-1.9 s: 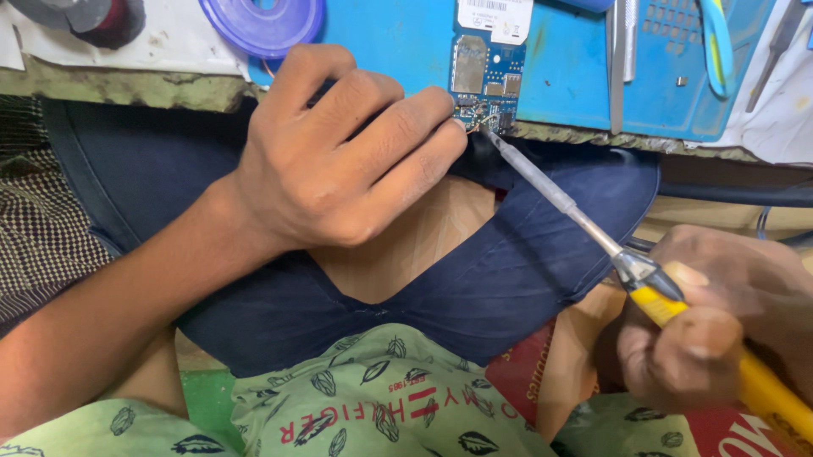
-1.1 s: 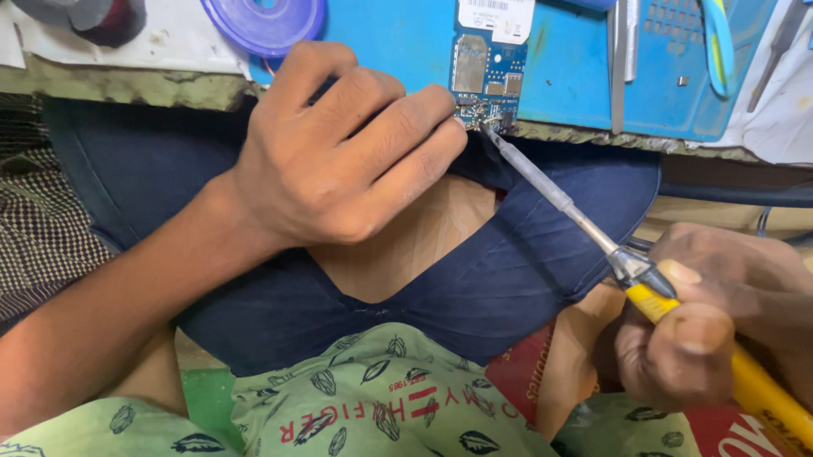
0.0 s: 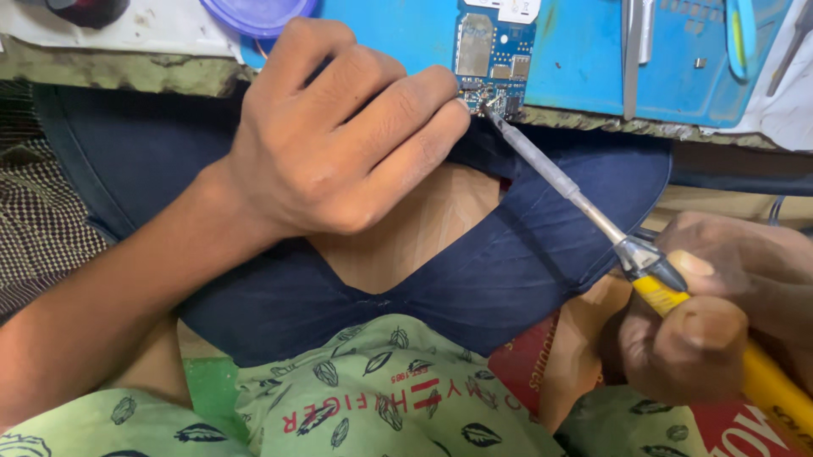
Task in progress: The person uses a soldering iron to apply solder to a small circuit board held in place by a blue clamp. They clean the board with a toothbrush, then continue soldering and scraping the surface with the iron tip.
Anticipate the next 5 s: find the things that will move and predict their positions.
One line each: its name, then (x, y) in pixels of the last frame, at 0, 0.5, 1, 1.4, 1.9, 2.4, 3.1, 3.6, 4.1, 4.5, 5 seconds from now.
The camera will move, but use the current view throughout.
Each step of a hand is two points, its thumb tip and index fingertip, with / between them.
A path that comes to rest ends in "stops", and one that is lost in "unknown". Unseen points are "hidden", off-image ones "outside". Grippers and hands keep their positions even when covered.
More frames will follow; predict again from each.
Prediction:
yellow soldering iron: (649, 269) (650, 272) (687, 284) (653, 272) (649, 269) (643, 266) (650, 268) (667, 282) (650, 267) (730, 263) (692, 233)
thin copper desoldering wick: hidden hidden (483, 110) (477, 112) (469, 115) (461, 118) (460, 124) (458, 128) (456, 131) (431, 58) (408, 18)
left hand: (398, 129)/(433, 96) (395, 124)/(433, 96) (402, 129)/(436, 100) (402, 127)/(437, 97) (373, 109)/(396, 81) (378, 116)/(400, 90) (385, 120)/(406, 99) (388, 124)/(419, 106) (377, 122)/(412, 95) (338, 64)/(369, 17) (295, 80)/(288, 6)
right hand: (676, 288)/(671, 258) (684, 293)/(678, 258) (701, 294)/(690, 257) (703, 291)/(689, 254) (711, 292)/(692, 252) (717, 295)/(696, 250) (733, 295)/(704, 247) (750, 302)/(711, 250) (753, 302)/(715, 247) (761, 290)/(720, 236) (712, 273)/(680, 225)

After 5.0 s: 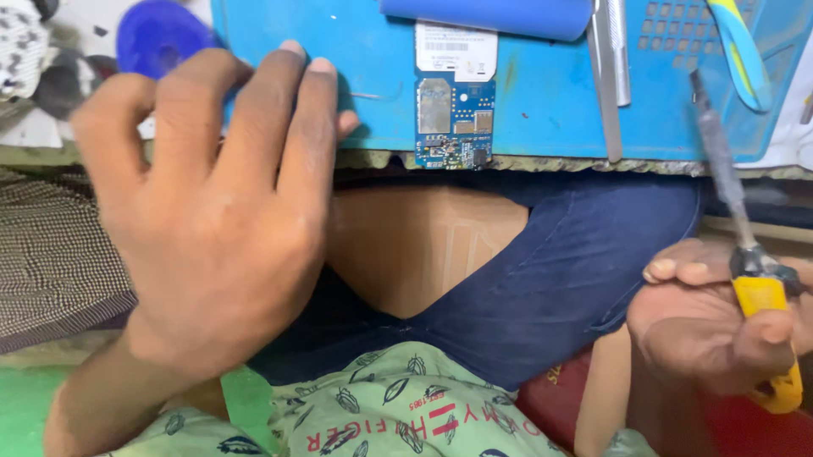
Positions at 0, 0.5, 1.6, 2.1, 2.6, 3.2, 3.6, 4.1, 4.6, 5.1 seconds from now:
yellow soldering iron: (757, 269) (734, 192) (762, 146) outside hidden hidden hidden hidden hidden hidden
blue and yellow toothbrush: (729, 23) (729, 23) (729, 23) (729, 23) (729, 23) (729, 23) (781, 18) (543, 249) (503, 283) (567, 290)
thin copper desoldering wick: (360, 95) (294, 128) (321, 108) (321, 108) (321, 108) (321, 108) (321, 108) hidden hidden hidden
left hand: (300, 136)/(289, 77) (219, 154)/(231, 132) (313, 83)/(318, 61) (292, 97)/(270, 35) (304, 97)/(279, 32) (315, 109)/(292, 48) (318, 130)/(294, 63) (391, 138)/(414, 88) (403, 128)/(432, 92) (407, 122)/(438, 90)
right hand: (782, 318)/(744, 258) (738, 248)/(754, 181) (766, 199)/(779, 174) outside outside outside (793, 8)/outside (579, 295)/(591, 252) (530, 317)/(541, 284) (553, 330)/(569, 296)

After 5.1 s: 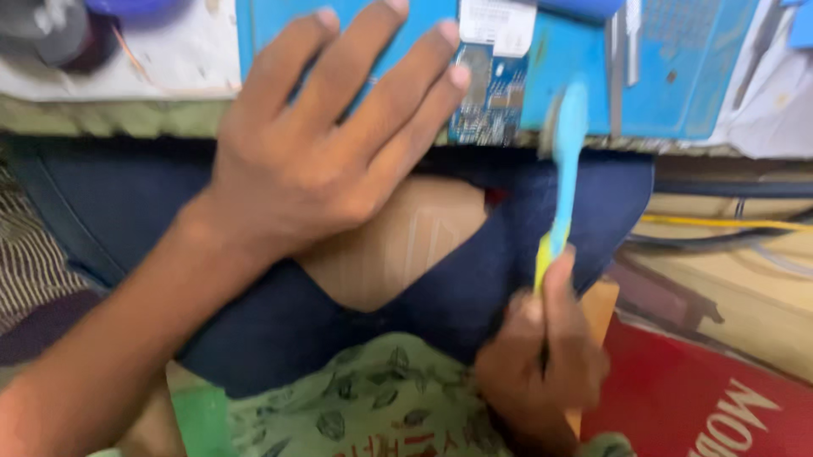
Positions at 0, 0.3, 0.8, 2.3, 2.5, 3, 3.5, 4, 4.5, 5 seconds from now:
blue and yellow toothbrush: (547, 260) (511, 289) (495, 229) (499, 225) (495, 231) (492, 226) (488, 210) (735, 195) hidden hidden
left hand: (397, 98)/(430, 65) (395, 104)/(426, 68) (386, 114)/(416, 81) (411, 89)/(441, 50) (417, 89)/(439, 52) (420, 89)/(439, 51) (415, 95)/(437, 61) (425, 129)/(484, 93) (435, 198)/(455, 162) (441, 190)/(418, 189)
right hand: (520, 300)/(531, 267) (493, 296)/(502, 260) (508, 312)/(515, 279) (499, 264)/(508, 224) (494, 262)/(502, 222) (490, 246)/(494, 200) (488, 268)/(494, 233) (707, 236)/(726, 194) (719, 132)/(695, 131) (708, 145)/(667, 149)

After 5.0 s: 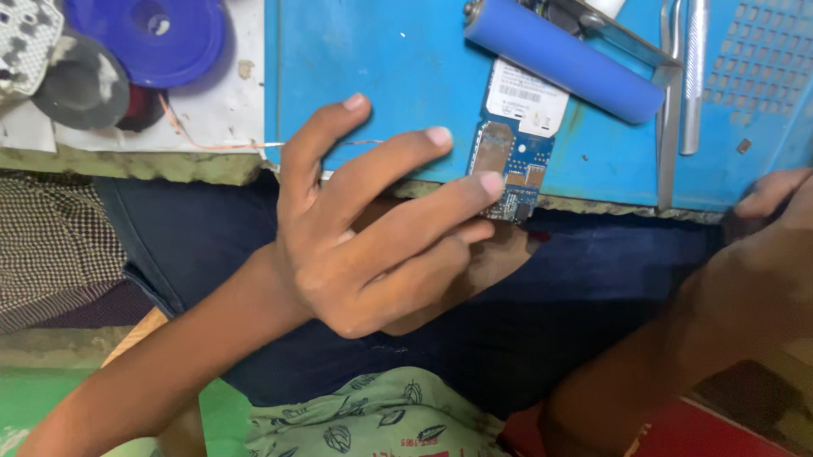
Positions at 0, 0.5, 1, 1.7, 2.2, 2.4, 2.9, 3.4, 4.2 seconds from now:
blue and yellow toothbrush: hidden hidden outside outside (812, 24) stops
left hand: (470, 236)/(444, 233) (421, 228)/(449, 219) (438, 222)/(469, 209) (436, 210)/(474, 196) (438, 179)/(470, 168) (437, 168)/(477, 157) (441, 148)/(487, 134) (441, 148)/(489, 122) (218, 77)/(231, 36)
right hand: (808, 213)/(754, 210) (786, 195)/(776, 164) (772, 164)/(793, 116) (787, 141)/outside (730, 154)/(740, 130) (669, 139)/(688, 115) (710, 130)/(721, 105) (674, 122)/(684, 100) (699, 127)/(720, 97)

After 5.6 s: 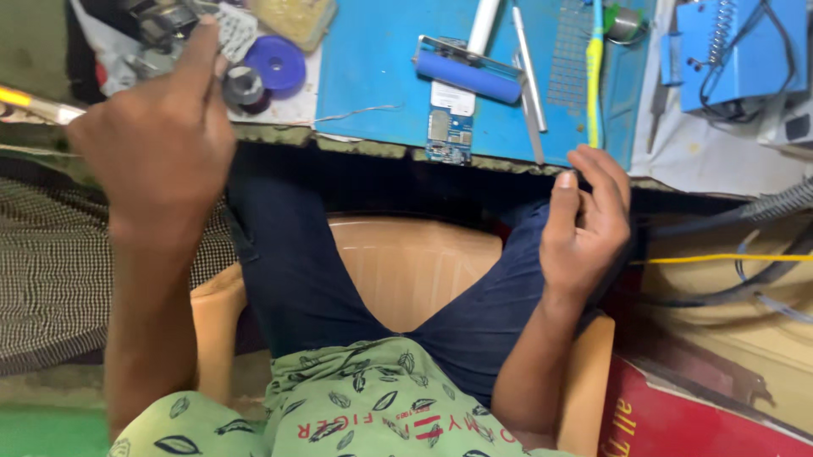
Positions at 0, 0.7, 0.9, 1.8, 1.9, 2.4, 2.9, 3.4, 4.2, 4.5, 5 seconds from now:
green spool of solder wire: (622, 24) (629, 29) (657, 32) (460, 117) (416, 66) (375, 68) hidden hidden (361, 60) stops
left hand: (219, 72)/(210, 24) (392, 373)/(396, 398) (402, 412)/(406, 421) (473, 134)/(463, 82) (446, 89)/(424, 52) (385, 75)/(362, 47) (393, 51)/(376, 18) (390, 65)/(441, 23) (340, 176)/(345, 140) (433, 180)/(429, 155) (433, 138)/(401, 140)
right hand: (568, 178)/(574, 158) (624, 56)/(640, 17) (650, 44)/(676, 18) (457, 139)/(455, 123) (458, 131)/(455, 105) (596, 53)/(588, 54) (608, 31)/(606, 31) (604, 71)/(609, 52) (506, 199)/(512, 187) (489, 187)/(492, 175) (493, 186)/(497, 171)

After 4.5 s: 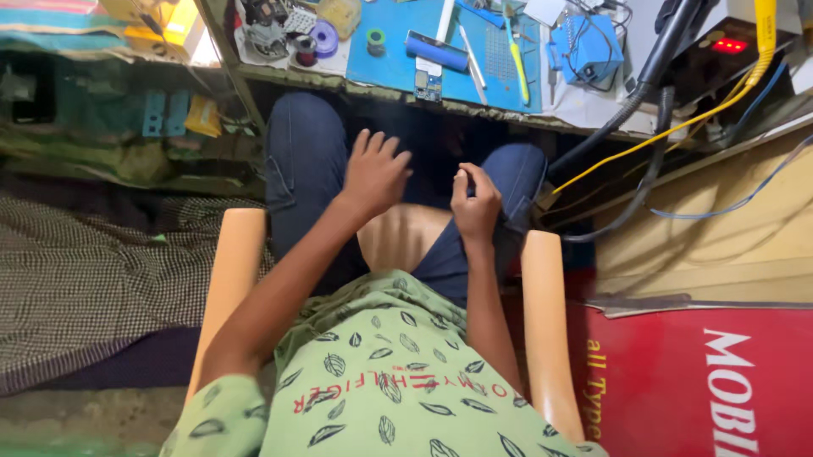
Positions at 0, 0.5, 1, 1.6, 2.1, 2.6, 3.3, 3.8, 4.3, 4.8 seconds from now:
yellow soldering iron: (765, 15) (765, 15) (765, 15) (765, 15) (765, 15) (704, 84) (654, 141) (620, 96) (629, 127) (627, 112)
left hand: (418, 163)/(414, 146) (416, 144)/(391, 148) (427, 192)/(406, 195) (422, 206)/(412, 215) (412, 264)/(403, 253) (126, 200)/(143, 200) (203, 192)/(196, 198) (225, 147)/(205, 167) unknown
right hand: (460, 151)/(461, 142) (462, 152)/(464, 142) (456, 151)/(458, 140) (564, 127)/(560, 114) (796, 32)/outside (734, 248)/(745, 241) (639, 202)/(653, 197) (628, 160)/(651, 136) (665, 150)/(673, 128) (616, 178)/(630, 150)

